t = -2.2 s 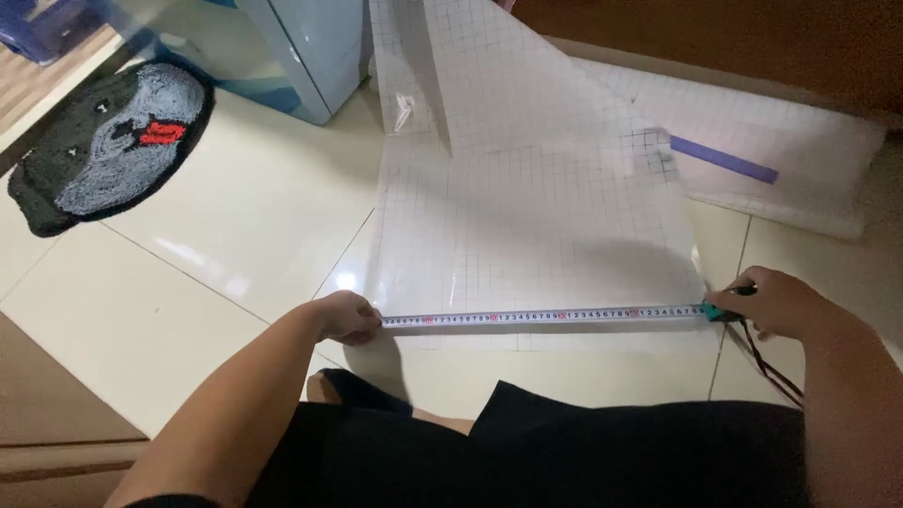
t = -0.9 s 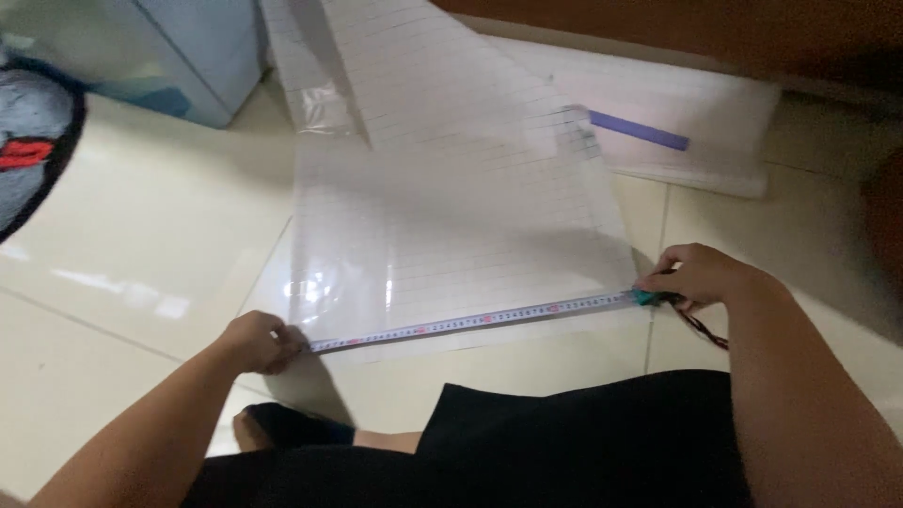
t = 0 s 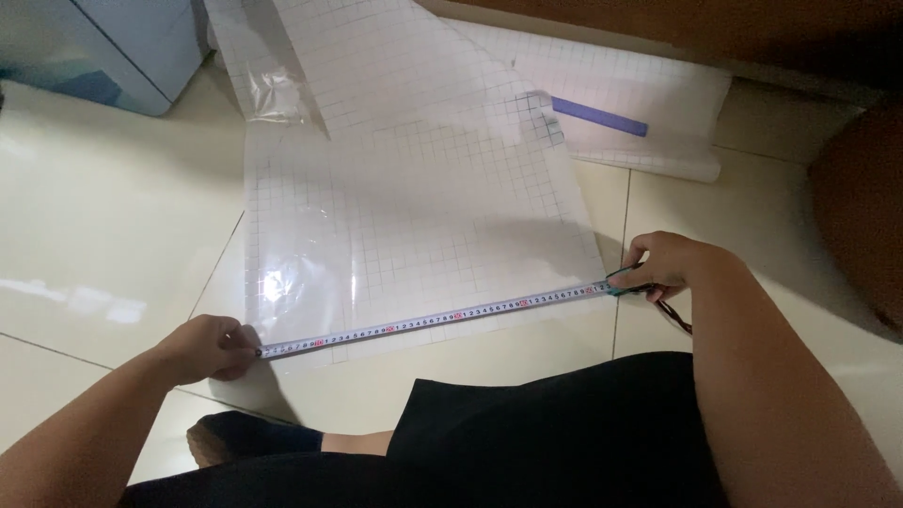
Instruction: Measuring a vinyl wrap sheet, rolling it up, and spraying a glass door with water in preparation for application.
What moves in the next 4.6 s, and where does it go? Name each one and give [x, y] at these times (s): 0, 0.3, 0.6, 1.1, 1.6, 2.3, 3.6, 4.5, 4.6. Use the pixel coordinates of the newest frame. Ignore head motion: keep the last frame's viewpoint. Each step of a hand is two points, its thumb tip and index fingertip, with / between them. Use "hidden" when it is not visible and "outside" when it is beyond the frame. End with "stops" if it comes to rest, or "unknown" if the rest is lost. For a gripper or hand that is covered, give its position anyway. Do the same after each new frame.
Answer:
teal and black tape measure: [625, 282] [627, 283] [629, 282] [627, 283] [628, 283] [630, 287] [631, 287] [645, 280] [662, 255]
left hand: [252, 356]/[249, 351] [252, 357]/[248, 351] [251, 362]/[248, 361] [253, 363]/[250, 361] [255, 362]/[251, 361] [253, 364]/[259, 362] [269, 355]/[236, 375] [230, 361]/[234, 361] [198, 338]/[206, 344]
right hand: [612, 286]/[628, 273] [615, 286]/[631, 271] [615, 289]/[633, 280] [613, 287]/[632, 277] [615, 285]/[633, 278] [617, 286]/[640, 283] [610, 281]/[639, 276] [631, 270]/[656, 274] [652, 246]/[673, 257]

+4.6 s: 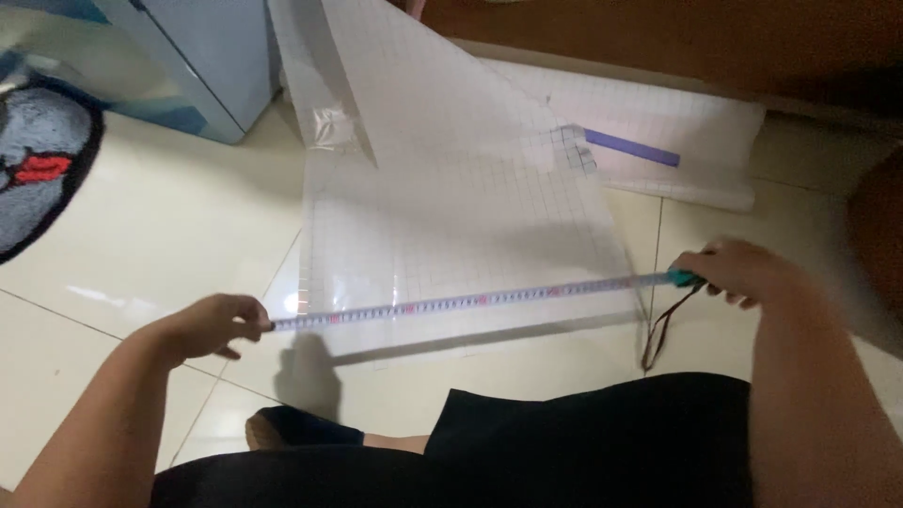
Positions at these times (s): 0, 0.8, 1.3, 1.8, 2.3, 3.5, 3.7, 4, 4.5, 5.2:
teal and black tape measure: [687, 275] [502, 306] [570, 253] [691, 215] [667, 174] stops
grid-backed vinyl wrap sheet: [451, 195] [451, 195] [451, 195] [451, 195] [451, 195] [447, 208] [437, 202] [435, 210] [437, 214] [444, 245]
left hand: [254, 335]/[261, 340] [471, 327]/[469, 323] [389, 337]/[372, 303] [379, 328]/[365, 309] [374, 325]/[360, 313] [401, 359]/[417, 323] [402, 341]/[410, 332] [390, 355]/[404, 339] [385, 347]/[389, 333] [367, 343]/[363, 332]
right hand: [674, 265]/[697, 277] [481, 329]/[498, 329] [596, 228]/[559, 262] [726, 208]/[693, 210] [696, 169]/[675, 176] [634, 261]/[635, 271] [518, 317]/[534, 259] [547, 319]/[537, 317] [606, 313]/[608, 319] [617, 302]/[621, 319]

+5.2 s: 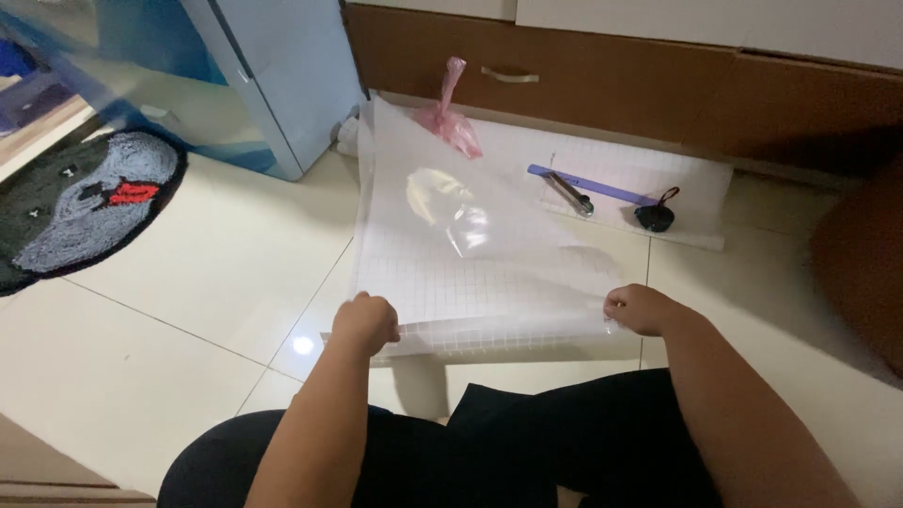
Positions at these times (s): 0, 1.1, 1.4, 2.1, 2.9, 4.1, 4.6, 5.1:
left hand: [395, 337]/[391, 329] [427, 366]/[447, 328] [423, 350]/[434, 325] [425, 346]/[419, 332] [398, 314]/[375, 321] [429, 336]/[417, 321] [420, 328]/[416, 321] [417, 334]/[414, 322]
right hand: [608, 309]/[612, 324] [600, 325]/[602, 325] [553, 331]/[554, 312] [569, 330]/[564, 321] [575, 307]/[581, 302] [577, 332]/[576, 317] [580, 327]/[583, 319] [579, 319]/[584, 316]

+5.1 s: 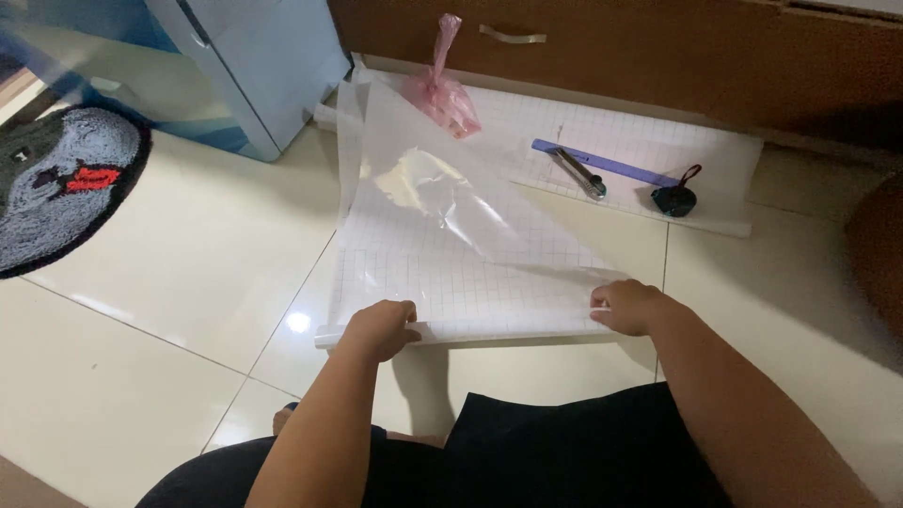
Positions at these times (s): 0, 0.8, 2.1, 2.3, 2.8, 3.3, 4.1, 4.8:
grid-backed vinyl wrap sheet: [451, 261] [453, 259] [457, 257] [457, 257] [460, 257] [460, 254] [461, 251] [464, 246]
left hand: [412, 338]/[409, 324] [419, 340]/[413, 323] [409, 336]/[414, 321] [410, 333]/[412, 317] [414, 344]/[424, 325] [413, 343]/[421, 319] [415, 331]/[421, 317] [408, 332]/[409, 302]
right hand: [591, 318]/[595, 313] [579, 315]/[584, 314] [596, 317]/[595, 301] [593, 316]/[598, 307] [599, 312]/[603, 300] [599, 303]/[606, 294] [591, 291]/[601, 273] [585, 299]/[580, 287]

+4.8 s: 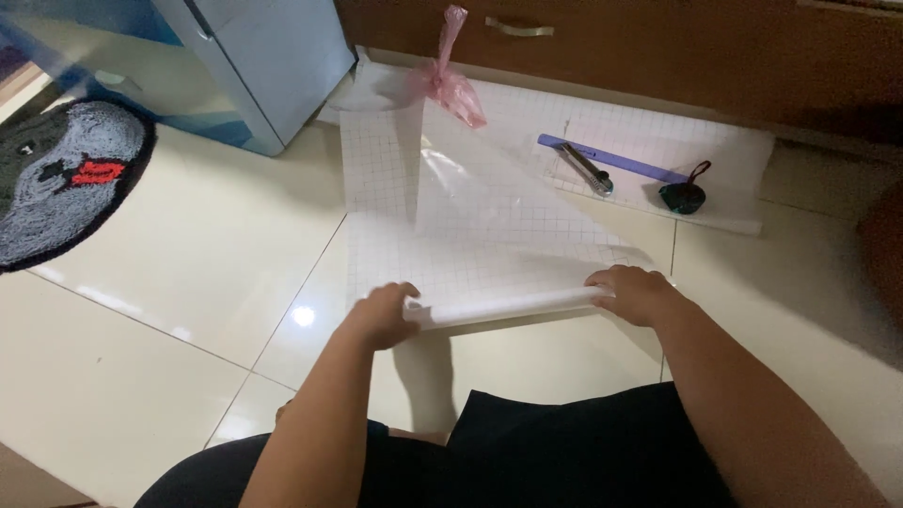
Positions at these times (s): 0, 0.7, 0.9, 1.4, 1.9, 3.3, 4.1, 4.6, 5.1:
grid-backed vinyl wrap sheet: [468, 243] [473, 242] [477, 242] [482, 242] [481, 244] [480, 249] [480, 256] [477, 263] [475, 268]
left hand: [412, 329]/[413, 299] [412, 324]/[418, 319] [417, 334]/[417, 320] [418, 339]/[418, 324] [420, 339]/[422, 321] [413, 326]/[416, 310] stops
right hand: [591, 298]/[587, 286] [600, 306]/[598, 293] [596, 307]/[595, 292] [599, 316]/[597, 295] [602, 322]/[604, 305] [595, 320]/[597, 303] [598, 328]/[592, 295] [599, 326]/[600, 300] [594, 320]/[601, 307]

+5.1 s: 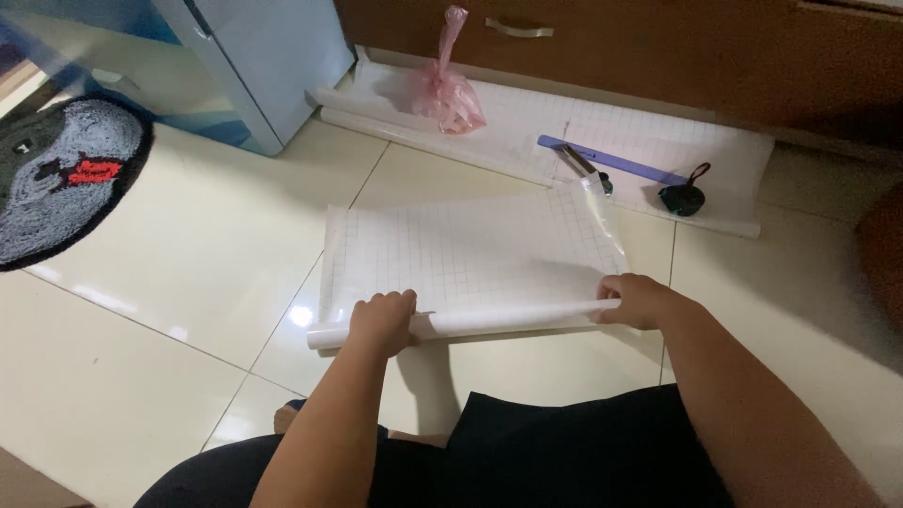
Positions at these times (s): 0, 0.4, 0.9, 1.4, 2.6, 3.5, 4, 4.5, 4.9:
grid-backed vinyl wrap sheet: [474, 270] [474, 272] [475, 272] [476, 272] [487, 278] [485, 283] [488, 287] [491, 294] [490, 300]
left hand: [407, 341]/[409, 316] [406, 345]/[406, 314] [408, 343]/[410, 318] [410, 343]/[416, 317] [425, 333]/[428, 314] [422, 334]/[427, 316] [423, 339]/[426, 320] stops
right hand: [592, 322]/[600, 309] [592, 311]/[598, 305] [672, 238]/[671, 272] [614, 276]/[624, 272] [603, 318]/[603, 305] [565, 327]/[584, 296] [567, 328]/[559, 301] [570, 317]/[563, 300] [564, 322]/[558, 299]

